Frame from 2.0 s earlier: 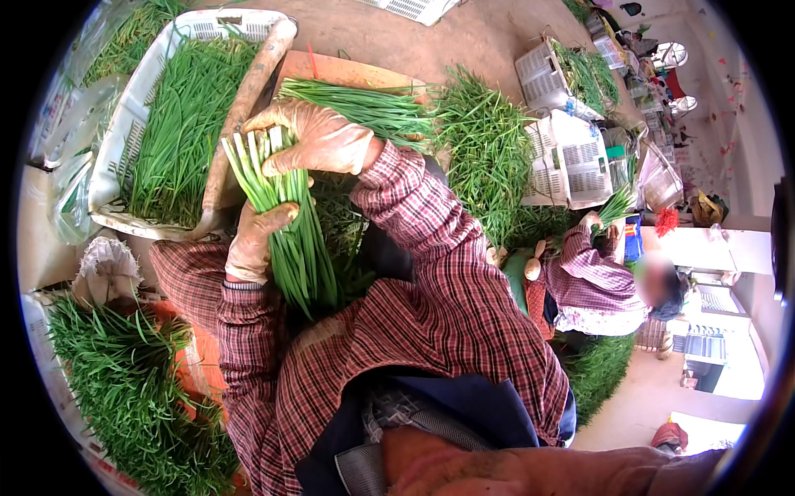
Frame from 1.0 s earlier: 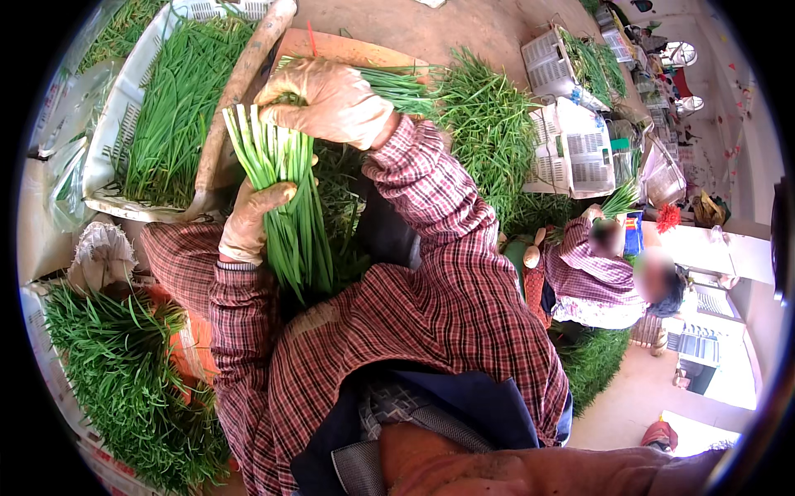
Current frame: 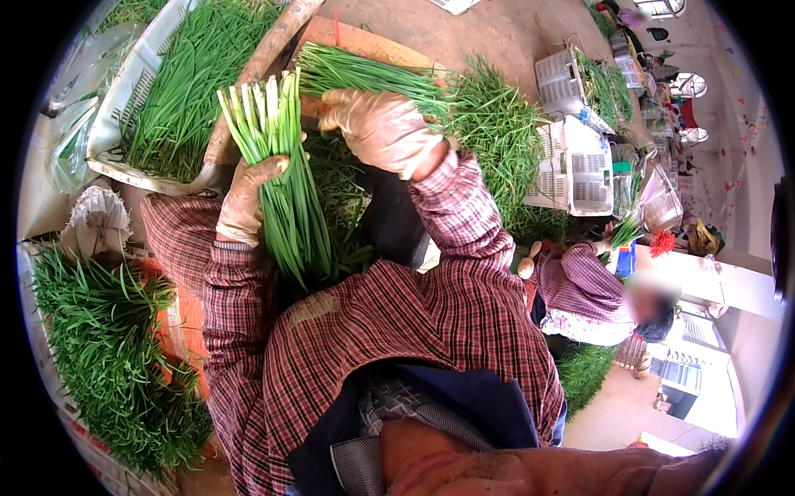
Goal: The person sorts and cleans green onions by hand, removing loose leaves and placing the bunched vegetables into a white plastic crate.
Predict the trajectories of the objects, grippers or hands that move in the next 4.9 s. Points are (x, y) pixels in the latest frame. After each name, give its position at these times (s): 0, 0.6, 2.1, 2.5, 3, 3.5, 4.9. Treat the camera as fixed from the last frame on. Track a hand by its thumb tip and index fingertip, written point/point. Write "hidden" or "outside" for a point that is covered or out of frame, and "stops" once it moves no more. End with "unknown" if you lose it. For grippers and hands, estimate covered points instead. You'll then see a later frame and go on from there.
bunch of green onions: (283, 180) (280, 177) (363, 90) (307, 96) (273, 105) (248, 116) (258, 179)
left hand: (284, 160)/(294, 133) (281, 173)/(291, 146) (231, 149)/(225, 120) (329, 83)/(274, 23) (235, 93)/(186, 55) (212, 100)/(178, 64) (249, 185)/(269, 139)
right hand: (333, 119)/(322, 114) (307, 149)/(310, 137) outside (278, 0)/outside (192, 146)/(203, 60) (167, 129)/(148, 99) (264, 151)/(263, 117)

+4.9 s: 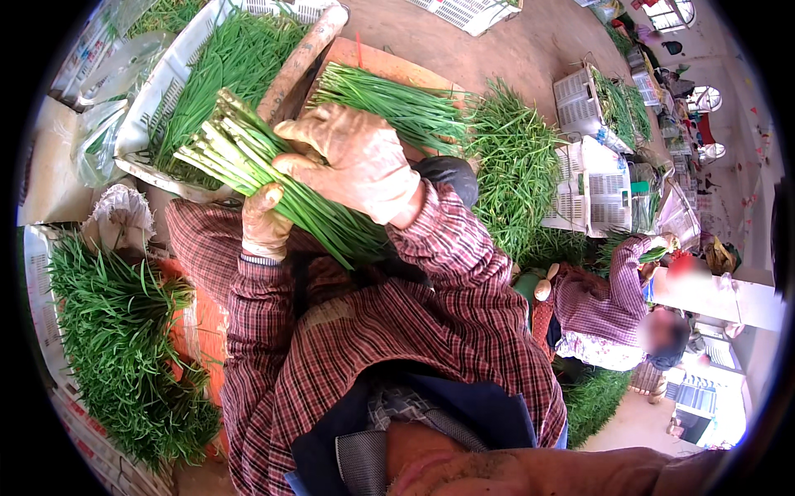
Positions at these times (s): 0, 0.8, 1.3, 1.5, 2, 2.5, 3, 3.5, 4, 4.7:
bunch of green onions: (283, 188) (286, 198) (295, 201) (299, 202) (306, 204) (301, 200) (316, 208) (307, 194) (275, 167) (313, 190)
left hand: (275, 194)/(296, 152) (270, 204)/(291, 142) (284, 216)/(313, 153) (288, 220)/(320, 156) (296, 220)/(323, 163) (292, 216)/(326, 158) (296, 210)/(331, 162) (297, 182)/(309, 140) (260, 144)/(266, 136) (289, 168)/(295, 137)
right hand: (290, 163)/(291, 131) (317, 114)/(321, 104) (301, 91)/(299, 79) (333, 48)/(335, 38) (259, 108)/(260, 93) (299, 86)/(289, 76) (242, 163)/(241, 142) (296, 96)/(294, 69) (281, 201)/(295, 132) (320, 219)/(301, 212)

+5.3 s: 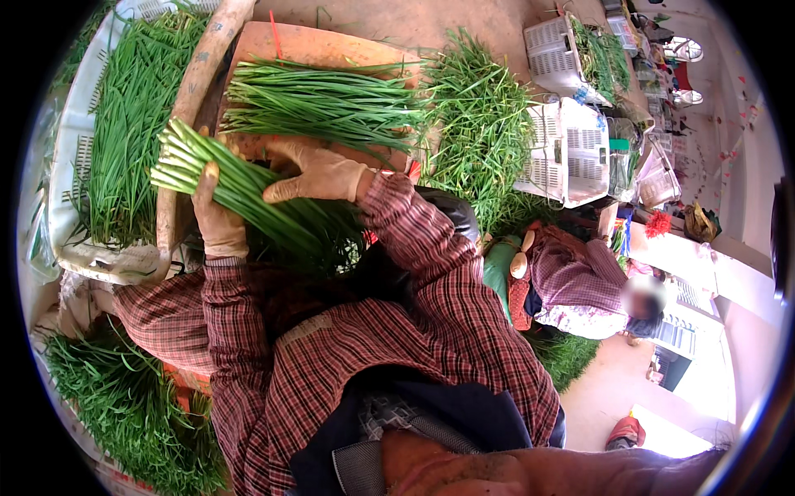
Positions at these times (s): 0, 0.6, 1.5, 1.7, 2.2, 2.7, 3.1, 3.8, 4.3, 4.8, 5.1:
bunch of green onions: (246, 192) (308, 77) (324, 96) (329, 104) (331, 99) hidden hidden hidden hidden hidden hidden
bunch of green onions: hidden hidden hidden hidden hidden hidden hidden (113, 194) (94, 166) (100, 189) (91, 198)
left hand: (210, 164)/(209, 133) (271, 66)/(274, 61) (206, 103)/(187, 93) (249, 80)/(234, 59) (294, 79)/(288, 61) (182, 233)/(172, 197) (91, 261)/(87, 251) (93, 263)/(92, 254) (96, 229)/(63, 221) (90, 246)/(81, 236) (80, 241)/(71, 232)
right hand: (270, 205)/(268, 159) (333, 95)/(314, 46) (290, 125)/(304, 62) (287, 126)/(300, 65) (291, 125)/(304, 66) (296, 108)/(313, 55) (188, 114)/(178, 74) (115, 220)/(104, 213) (84, 193)/(85, 163) (96, 218)/(76, 204) (88, 219)/(88, 208)

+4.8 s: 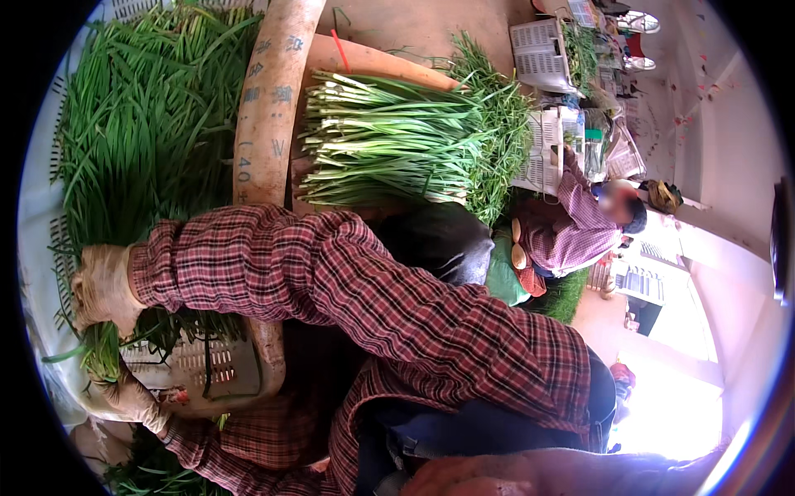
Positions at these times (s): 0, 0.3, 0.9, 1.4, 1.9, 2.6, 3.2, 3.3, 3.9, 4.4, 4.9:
bunch of green onions: (106, 298) (98, 313) (97, 195) (97, 160) (229, 359) (341, 333) (377, 346) (375, 352) (316, 346) (278, 287) (324, 346)
left hand: (109, 356)/(92, 349) (101, 363)/(83, 356) (87, 277)/(65, 280) (114, 273)/(113, 271) (62, 344)/(41, 320) (356, 339)/(335, 280) (385, 389)/(389, 291) (387, 393)/(388, 296) (286, 377)/(258, 293) (316, 304)/(303, 267) (335, 356)/(331, 308)
right hand: (121, 338)/(84, 331) (110, 343)/(98, 324) (77, 230)/(75, 188) (73, 168)/(73, 132) unknown

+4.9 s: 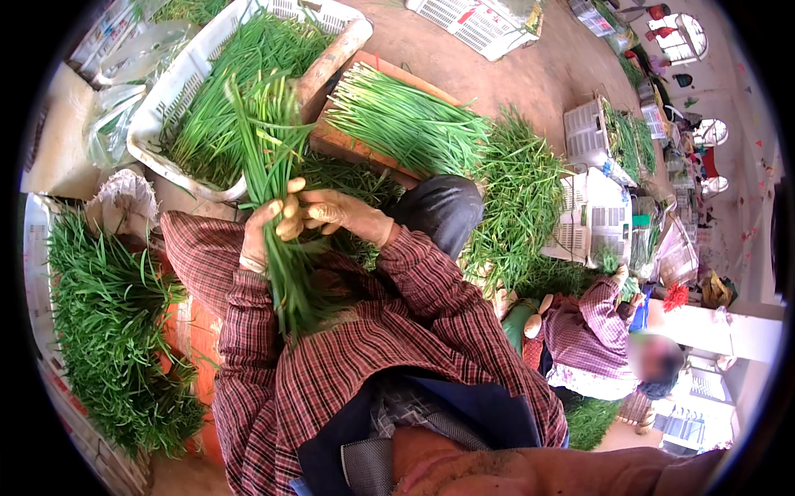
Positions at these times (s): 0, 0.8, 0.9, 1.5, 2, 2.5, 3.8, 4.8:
bunch of green onions: (276, 198) (310, 208) (311, 208) (300, 214) (306, 192) (302, 197) (324, 200) (323, 196)
left hand: (276, 204)/(301, 183) (304, 271)/(326, 234) (304, 274)/(321, 242) (297, 263)/(300, 241) (308, 234)/(294, 200) (304, 243)/(286, 206) (300, 238)/(290, 194) (299, 238)/(289, 197)
right hand: (313, 207)/(301, 202) (356, 46)/(327, 66) (384, 27)/(355, 45) (511, 26)/(507, 46) (331, 162)/(343, 120) (415, 84)/(398, 103) (340, 137)/(343, 130) (350, 150)/(338, 139)

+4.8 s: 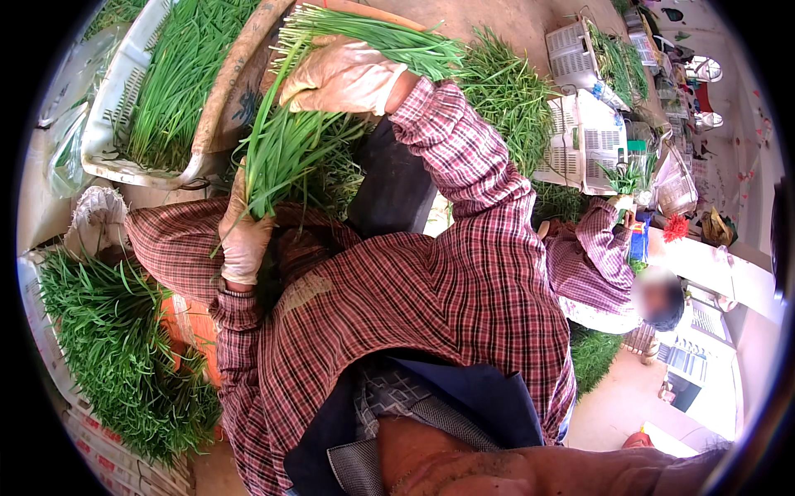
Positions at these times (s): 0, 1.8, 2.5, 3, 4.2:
bunch of green onions: (280, 155) (262, 153) (275, 154) (272, 149) (259, 159)
left hand: (266, 204)/(245, 165) (265, 200)/(259, 184) (276, 213)/(279, 191) (278, 211)/(280, 180) (268, 207)/(275, 190)
right hand: (298, 99)/(284, 90) (320, 58)/(321, 40) (297, 73)/(313, 38) (292, 81)/(304, 48) (467, 4)/outside

